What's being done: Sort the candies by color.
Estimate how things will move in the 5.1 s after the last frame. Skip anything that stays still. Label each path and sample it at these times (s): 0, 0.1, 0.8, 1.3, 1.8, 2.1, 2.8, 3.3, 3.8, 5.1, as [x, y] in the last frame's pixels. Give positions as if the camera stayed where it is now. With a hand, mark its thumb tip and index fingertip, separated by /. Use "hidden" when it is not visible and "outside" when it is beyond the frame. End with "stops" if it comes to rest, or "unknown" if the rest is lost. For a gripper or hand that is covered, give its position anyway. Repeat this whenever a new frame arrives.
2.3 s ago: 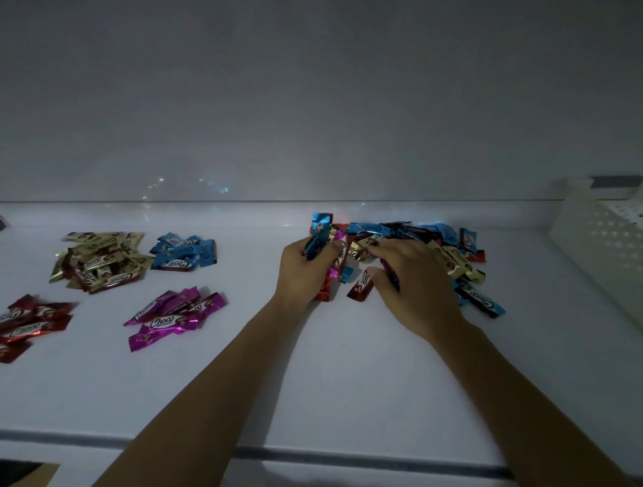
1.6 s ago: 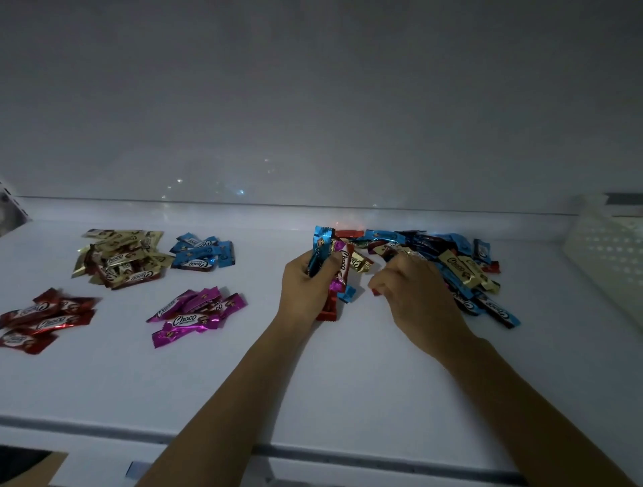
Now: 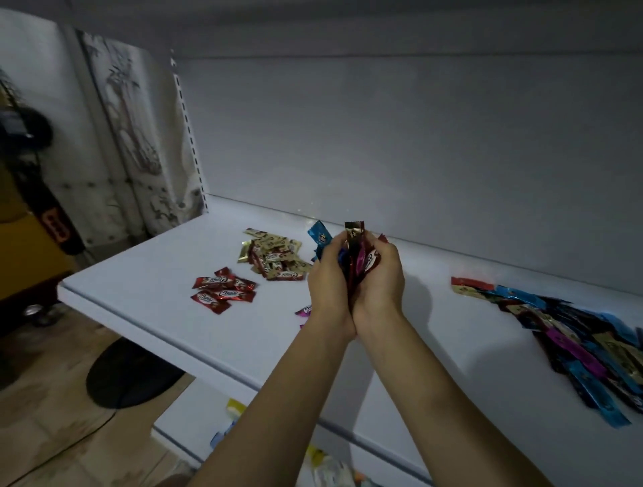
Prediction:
handful of mixed candies: [354, 256] [340, 255] [270, 267] [268, 266] [264, 249] [274, 247] [258, 276] [251, 287] [257, 290] [201, 299]
red Choco candy: hidden hidden hidden [306, 239] [290, 239] [303, 235] [276, 267] [272, 261] [352, 260] [228, 280]
pink Choco candy: [362, 260] [345, 259] [272, 255] [265, 265] [264, 271] [264, 276] [263, 286] [258, 285] [266, 292] [207, 297]
blue Choco candy: [320, 237] [312, 236] [231, 266] [225, 270] [240, 251] [265, 246] [244, 272] [234, 275] [245, 276] [180, 282]
left hand: [340, 235]/[356, 236] [332, 236]/[347, 237] [256, 256]/[273, 250] [249, 255]/[264, 251] [247, 242]/[268, 244] [285, 244]/[284, 238] [261, 265]/[266, 267] [252, 267]/[258, 265] [260, 266]/[264, 266] [200, 275]/[211, 270]

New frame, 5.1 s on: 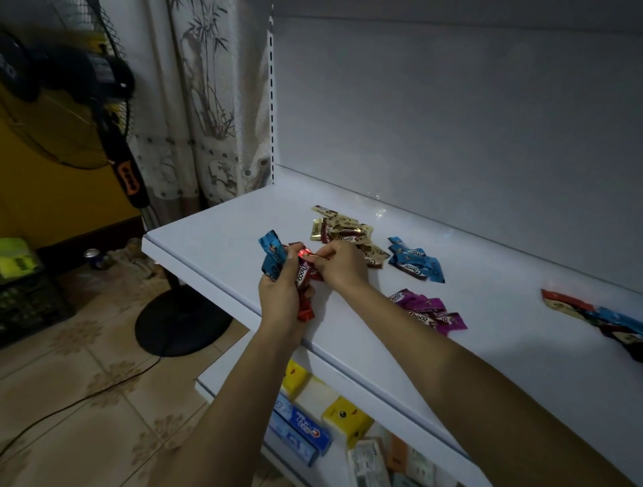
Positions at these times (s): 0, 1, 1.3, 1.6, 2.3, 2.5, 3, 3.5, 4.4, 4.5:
handful of mixed candies: [291, 273] [337, 270] [328, 277] [333, 277] [371, 280] [379, 293] [360, 281] [363, 297] [378, 281] [381, 281]
pink Choco candy: [302, 273] [348, 275] [337, 278] [342, 275] [419, 306] [424, 308] [424, 308] hidden hidden hidden
blue Choco candy: [272, 253] [323, 246] [309, 253] [318, 248] [381, 270] [400, 286] [443, 266] hidden hidden hidden
left hand: [293, 249]/[303, 245] [344, 248]/[348, 249] [326, 251]/[346, 251] [328, 244]/[350, 250] [386, 276]/[388, 279] [402, 293]/[402, 305] [375, 264]/[387, 291] [351, 248]/[376, 263] [396, 279]/[390, 247] [399, 279]/[392, 249]
right hand: [304, 254]/[314, 257] [417, 257]/[415, 252] [363, 251]/[360, 255] [339, 279]/[347, 281] [418, 297]/[416, 298] [424, 277]/[418, 276] [454, 262]/[451, 256] [361, 328]/[377, 305] [402, 281]/[411, 281] [414, 274]/[413, 280]

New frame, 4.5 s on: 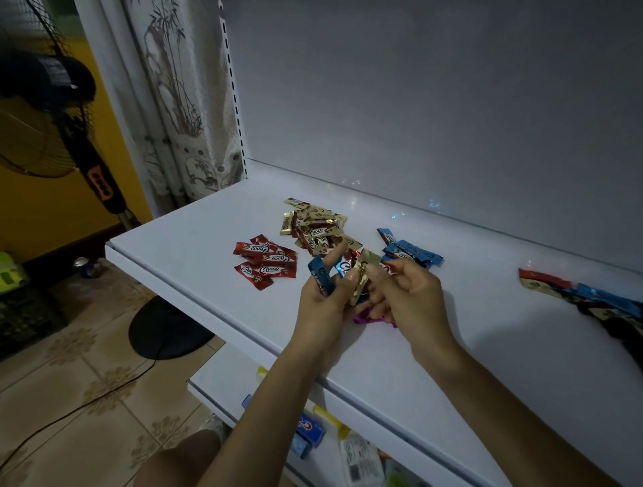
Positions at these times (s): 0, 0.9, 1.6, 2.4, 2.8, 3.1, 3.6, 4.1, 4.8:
handful of mixed candies: [340, 274] [253, 264] [289, 267] [293, 274] [309, 269] hidden hidden hidden hidden
gold Choco candy: [363, 273] [265, 253] [321, 223] hidden hidden hidden hidden hidden hidden
blue Choco candy: hidden hidden [289, 266] [307, 261] [388, 235] [418, 250] hidden hidden hidden
blue Choco candy: hidden hidden hidden hidden [309, 269] [314, 276] [337, 288] [418, 256] hidden
left hand: [356, 272]/[351, 241] [251, 251]/[277, 275] [293, 269]/[293, 244] [309, 267]/[315, 285] [303, 262]/[322, 276] [315, 281]/[319, 275] [326, 292]/[336, 280] [344, 287]/[349, 285] outside
right hand: [372, 265]/[372, 271] [290, 276]/[287, 292] [327, 223]/[324, 212] [313, 240]/[312, 246] [400, 236]/[396, 239] [435, 249]/[438, 254] [342, 273]/[340, 274] [427, 252]/[439, 271] outside

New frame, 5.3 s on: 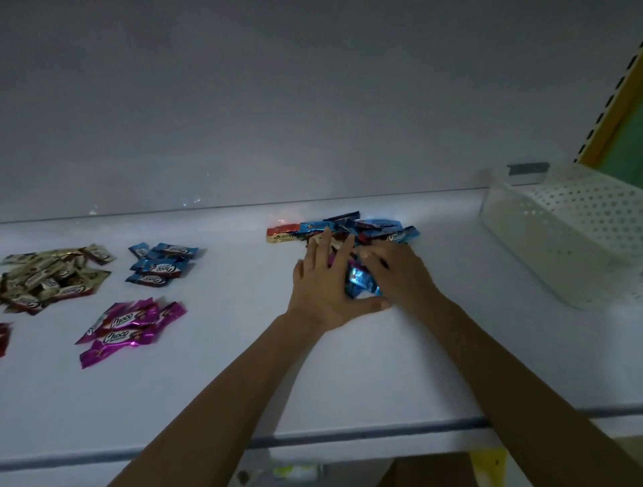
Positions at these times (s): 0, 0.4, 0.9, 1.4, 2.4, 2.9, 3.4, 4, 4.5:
handful of blue, gold and pink candies: [357, 273] [356, 266] [301, 250] [272, 287] outside outside outside outside outside
blue Choco candy: hidden [357, 266] [297, 218] [274, 255] [21, 285] [157, 252] hidden hidden hidden
gold Choco candy: hidden hidden hidden hidden outside outside outside [22, 273] hidden
pink Choco candy: [343, 256] [328, 256] [309, 255] [280, 301] hidden hidden hidden hidden outside
left hand: [390, 301]/[350, 232] [376, 274]/[360, 245] [314, 226]/[318, 233] [286, 265]/[293, 272] outside outside outside outside outside
right hand: [363, 250]/[361, 266] [373, 249]/[366, 250] [351, 255]/[355, 247] [269, 246]/[265, 246] [21, 279]/[3, 276] [154, 250]/[169, 244] outside [36, 259]/[36, 261] outside

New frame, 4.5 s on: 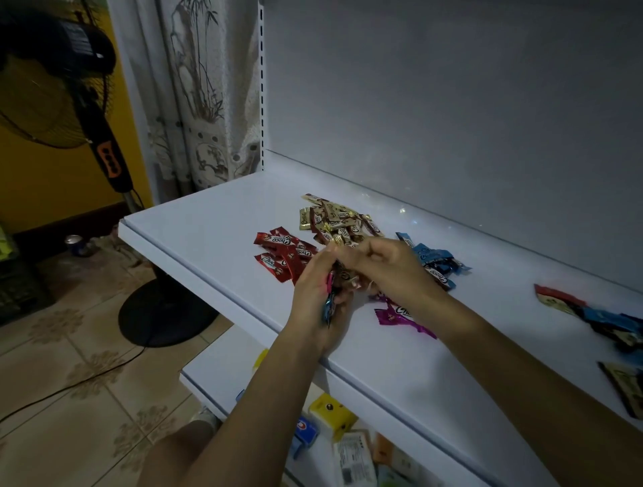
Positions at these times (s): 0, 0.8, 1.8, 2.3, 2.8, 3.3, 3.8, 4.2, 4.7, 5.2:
handful of blue, gold and pink candies: [334, 286] [319, 284] [334, 287] [368, 304] [366, 304] hidden hidden hidden hidden hidden
pink Choco candy: [330, 283] hidden [381, 260] [403, 329] hidden hidden hidden hidden hidden hidden
blue Choco candy: hidden [315, 267] [335, 272] [381, 290] [381, 291] [430, 256] hidden hidden hidden hidden
blue Choco candy: hidden hidden hidden [350, 343] [351, 342] [348, 331] [325, 311] [411, 250] hidden hidden
left hand: [340, 243]/[355, 246] [308, 246]/[334, 262] [314, 241]/[348, 267] [363, 271]/[387, 284] [362, 269]/[385, 276] [346, 245]/[379, 265] [291, 242]/[351, 242] [411, 272]/[391, 252] [455, 362]/[433, 301] outside
right hand: [338, 247]/[347, 268] [365, 226]/[365, 210] [382, 249]/[386, 258] [403, 300]/[389, 276] [388, 290]/[384, 288] [442, 248]/[450, 258] [343, 322]/[324, 285] [402, 260]/[404, 244] [488, 297]/[486, 280] outside

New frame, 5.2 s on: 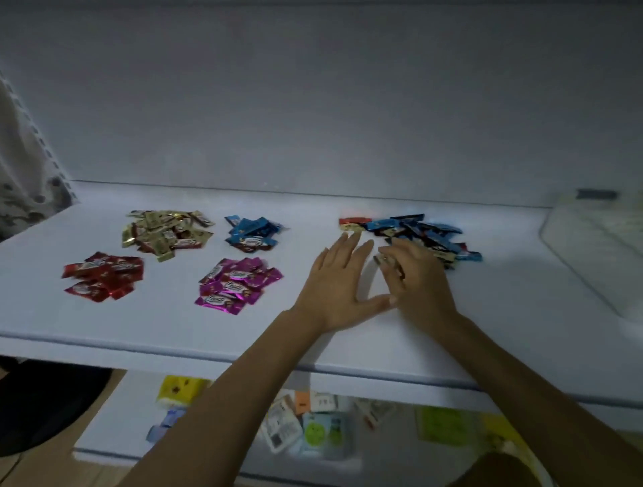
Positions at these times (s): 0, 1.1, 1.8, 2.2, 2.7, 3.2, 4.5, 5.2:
handful of blue and gold candies: hidden [408, 266] [365, 237] [357, 240] [309, 261] [169, 266] [159, 253] [167, 248]
blue Choco candy: hidden hidden [378, 228] [366, 228] [319, 244] [187, 238] hidden hidden
blue Choco candy: hidden hidden hidden hidden hidden hidden [171, 255] [242, 223]
left hand: [397, 297]/[371, 237] [420, 267]/[405, 256] [370, 236]/[376, 240] [360, 234]/[366, 237] [314, 252]/[318, 257] [171, 255]/[187, 268] [155, 231]/[173, 245] [170, 234]/[185, 241]
right hand: [385, 265]/[382, 251] [431, 264]/[417, 254] [385, 280]/[386, 256] [392, 275]/[395, 266] [371, 253]/[377, 236] [198, 252]/[196, 260] [163, 263]/[165, 247] [251, 227]/[244, 223]

